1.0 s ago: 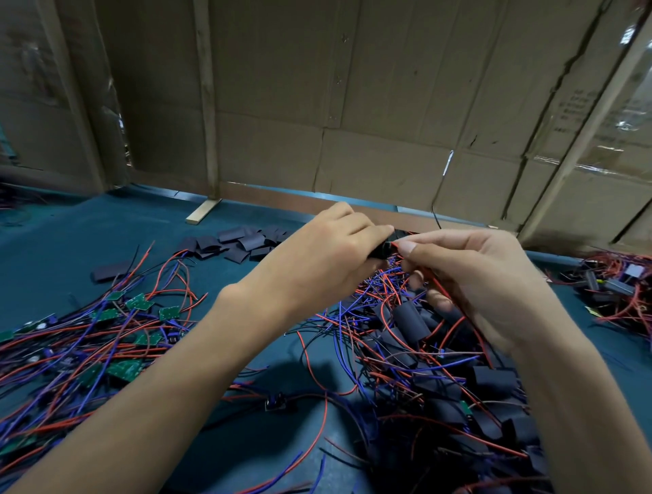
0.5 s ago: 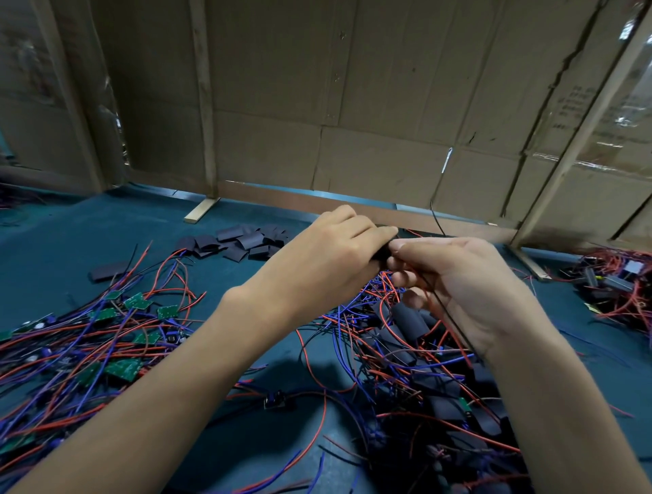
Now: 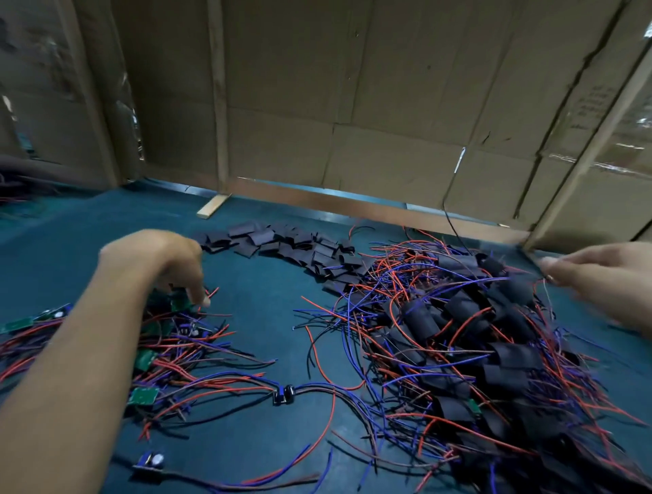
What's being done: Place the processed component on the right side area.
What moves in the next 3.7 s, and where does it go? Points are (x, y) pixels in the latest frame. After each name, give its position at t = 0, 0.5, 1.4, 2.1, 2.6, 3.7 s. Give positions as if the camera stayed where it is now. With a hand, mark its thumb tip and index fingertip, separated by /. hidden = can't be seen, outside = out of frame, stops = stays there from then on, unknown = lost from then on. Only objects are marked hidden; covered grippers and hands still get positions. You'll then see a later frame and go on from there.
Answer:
small green circuit board with wires: (180, 300) (228, 285) (451, 241) (491, 227) (556, 194) (409, 237)
black heat-shrink sleeve: hidden hidden hidden hidden (328, 252) (375, 290)
left hand: (202, 307)/(182, 291) (252, 280)/(252, 280) (308, 262)/(313, 245) (325, 280)/(298, 277) (328, 266)/(326, 236) (374, 303)/(367, 268)
right hand: (535, 262)/(546, 279) (450, 236)/(444, 250) (438, 225)/(419, 241) (465, 212)/(437, 229) (540, 169)/(509, 180) (402, 213)/(392, 215)

